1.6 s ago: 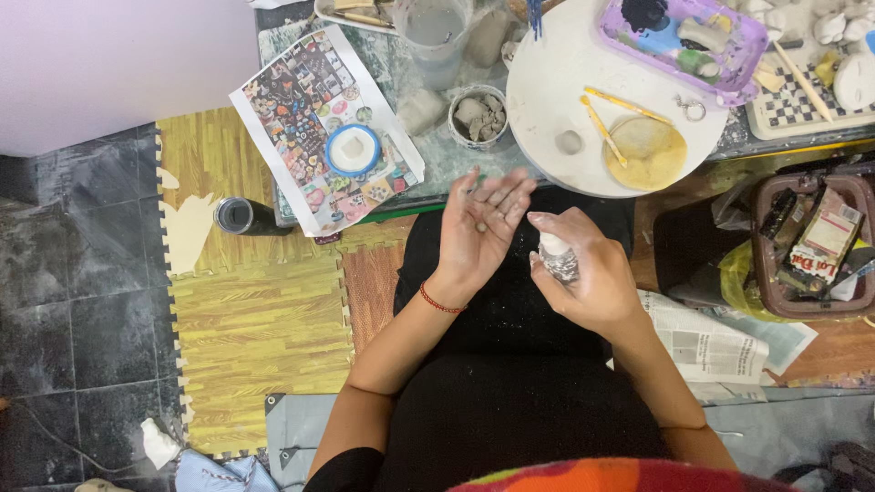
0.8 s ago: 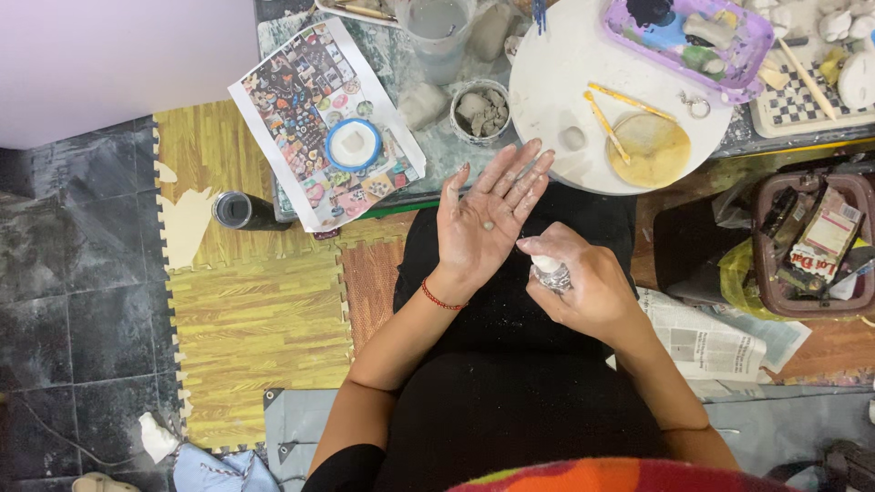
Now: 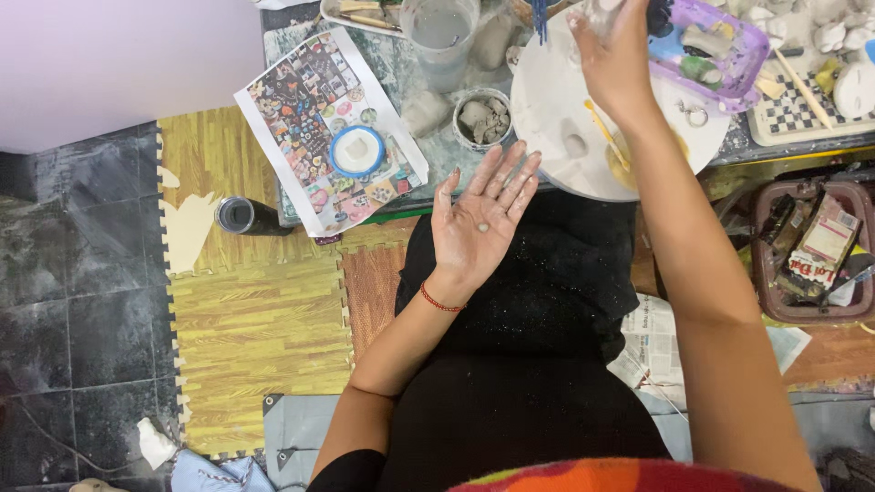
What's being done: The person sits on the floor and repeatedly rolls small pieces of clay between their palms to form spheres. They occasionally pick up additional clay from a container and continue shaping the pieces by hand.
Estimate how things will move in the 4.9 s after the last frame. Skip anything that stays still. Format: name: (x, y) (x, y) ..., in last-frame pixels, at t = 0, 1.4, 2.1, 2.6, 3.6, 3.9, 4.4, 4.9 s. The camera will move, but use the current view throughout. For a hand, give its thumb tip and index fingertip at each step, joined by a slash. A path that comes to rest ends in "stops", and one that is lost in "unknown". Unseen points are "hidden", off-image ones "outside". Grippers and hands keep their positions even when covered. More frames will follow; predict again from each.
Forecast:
clear spray bottle: (602, 18) (544, 64) stops
tiny clay ball: (483, 227) hidden (475, 254) (444, 255) (494, 252) stops
left hand: (452, 170)/(502, 144) (426, 188)/(477, 138) (436, 203)/(479, 169) (407, 204)/(450, 157) (494, 259)/(503, 252) (490, 264)/(498, 254) stops
right hand: (573, 26)/outside (430, 283)/(402, 186) (517, 218)/(472, 172) (453, 264)/(458, 238) (494, 258)/(501, 241) (491, 261)/(496, 243) stops

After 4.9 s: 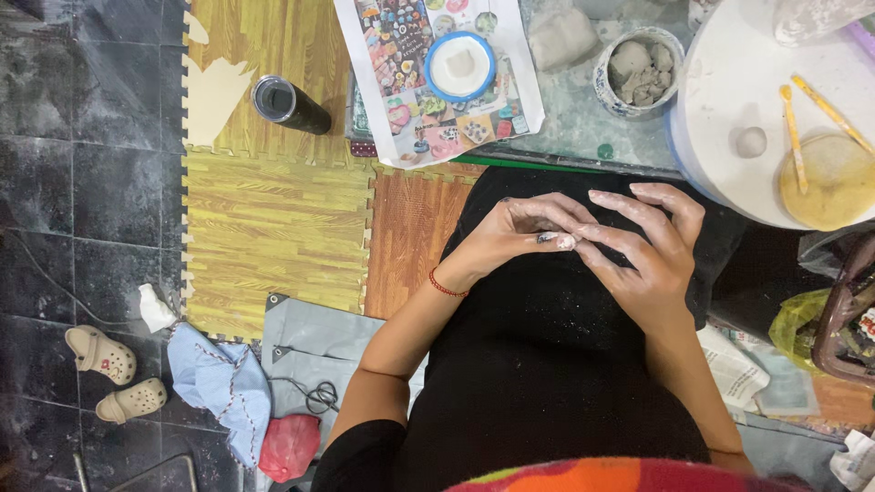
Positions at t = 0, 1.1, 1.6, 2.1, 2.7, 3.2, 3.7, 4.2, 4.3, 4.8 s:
tiny clay ball: (573, 238) (575, 234) (577, 225) (586, 233) (617, 236) hidden hidden hidden hidden (550, 213)
rounded clay cylinder: (749, 141) (749, 141) (749, 141) (749, 141) (749, 141) (749, 141) (748, 142) (646, 186) (644, 188) (636, 206)
left hand: (565, 244)/(577, 234) (568, 240)/(584, 234) (572, 233)/(590, 232) (584, 238)/(595, 235) (600, 233)/(600, 232) (594, 228)/(604, 208) (593, 222)/(601, 207) (551, 196)/(557, 175) (542, 196)/(544, 177) (548, 221)/(553, 202)
right hand: (572, 239)/(586, 225) (573, 243)/(589, 220) (581, 232)/(595, 218) (587, 238)/(602, 219) (594, 246)/(614, 211) (692, 207)/(744, 170) (725, 184)/(750, 165) (634, 205)/(613, 180) (635, 204)/(611, 184) (597, 226)/(618, 199)

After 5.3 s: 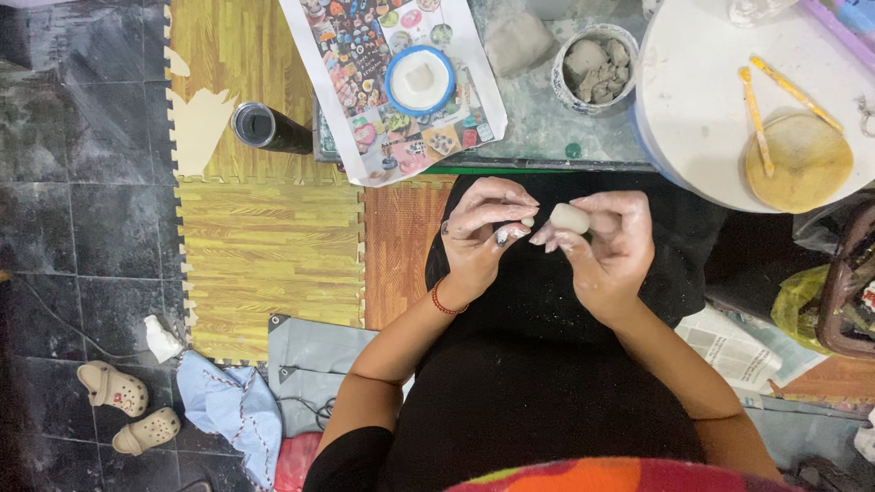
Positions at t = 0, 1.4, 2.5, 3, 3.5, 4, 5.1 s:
tiny clay ball: (528, 221) (550, 221) (573, 192) (602, 231) (610, 222) hidden hidden
rounded clay cylinder: (570, 219) (591, 233) (641, 227) (622, 239) (631, 231) (730, 153) hidden
left hand: (523, 228)/(530, 212) (544, 229)/(553, 210) (567, 204)/(580, 178) (598, 239)/(612, 215) (608, 229)/(618, 210) (681, 147)/(710, 125) (585, 88)/(597, 76)
right hand: (561, 231)/(585, 205) (580, 249)/(587, 215) (627, 247)/(632, 203) (603, 254)/(615, 212) (611, 247)/(626, 207) (704, 178)/(726, 153) (666, 150)/(673, 129)

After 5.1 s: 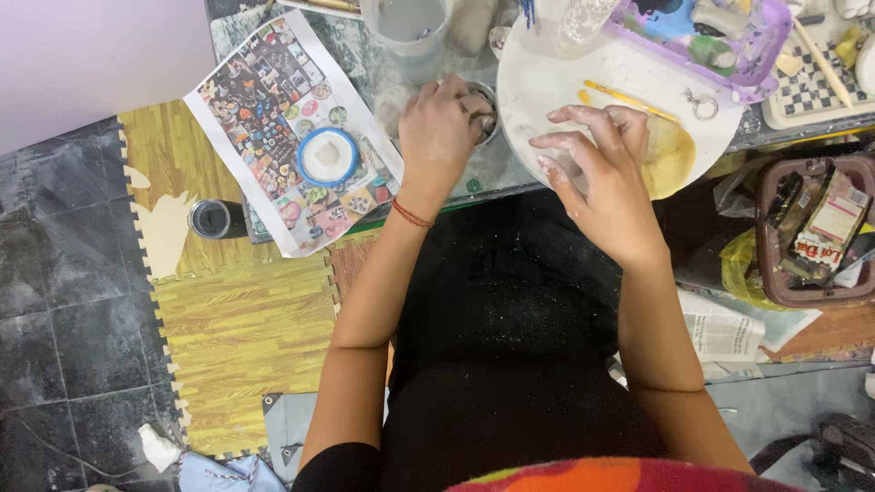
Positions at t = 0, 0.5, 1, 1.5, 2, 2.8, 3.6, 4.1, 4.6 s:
small grey clay lump: hidden hidden hidden hidden (484, 118) (505, 109) (543, 149) (552, 159) (574, 171)
left hand: (479, 123)/(484, 111) (460, 97)/(465, 91) (479, 113)/(480, 118) (467, 119)/(480, 108) (466, 130)/(476, 112) (491, 130)/(496, 101) (529, 156)/(536, 144) (545, 161)/(554, 148) (565, 173)/(570, 167)
right hand: (542, 164)/(539, 146) (534, 172)/(529, 152) (543, 174)/(537, 154) (546, 166)/(540, 146) (490, 131)/(497, 108) (514, 124)/(523, 109) (558, 152)/(557, 150) (564, 164)/(572, 140) (589, 183)/(591, 166)

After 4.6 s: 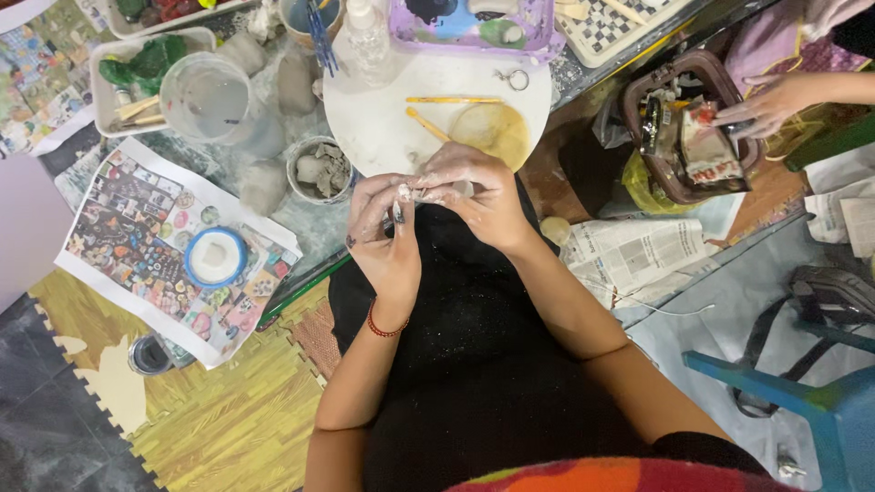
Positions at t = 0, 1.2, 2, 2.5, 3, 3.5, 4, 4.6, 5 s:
small grey clay lump: (414, 190) (412, 195) (423, 194) (425, 183) (449, 185) (446, 186) (467, 197) (420, 232) (431, 236)
left hand: (411, 194)/(411, 187) (413, 199)/(408, 192) (424, 201)/(426, 191) (422, 191)/(427, 172) (423, 192)/(422, 168) (409, 198)/(406, 175) (402, 203)/(404, 182) (410, 249)/(405, 241) (413, 251)/(414, 247)
right hand: (428, 195)/(423, 181) (416, 218)/(401, 181) (426, 201)/(426, 177) (444, 170)/(445, 159) (451, 173)/(453, 176) (448, 191)/(445, 183) (470, 198)/(463, 203) (430, 230)/(422, 230) (442, 228)/(434, 229)

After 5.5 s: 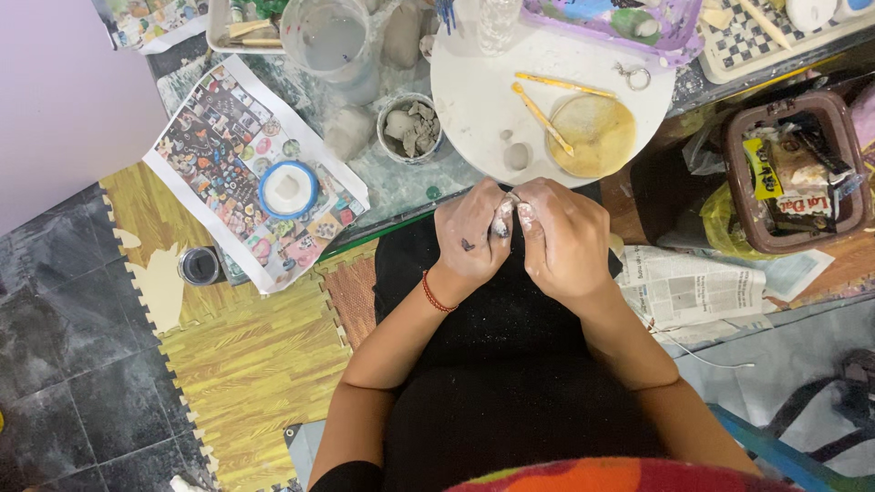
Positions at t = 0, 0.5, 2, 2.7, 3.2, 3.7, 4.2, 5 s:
clear spray bottle: (498, 26) (498, 26) (498, 26) (498, 26) (498, 26) (498, 26) (498, 26) (556, 235)
small grey clay lump: (514, 202) (522, 193) (527, 198) (529, 195) (543, 196) (523, 211) (476, 184) (488, 189)
left hand: (507, 203)/(506, 203) (508, 201)/(511, 198) (521, 207)/(519, 187) (519, 207)/(531, 175) (508, 209)/(503, 155) (520, 231)/(520, 201) (482, 195)/(477, 165) (497, 202)/(493, 173)
right hand: (521, 202)/(520, 196) (536, 188)/(529, 189) (539, 199)/(523, 187) (534, 206)/(538, 190) (541, 198)/(540, 191) (529, 215)/(510, 206) (518, 66)/outside (520, 240)/(536, 200)

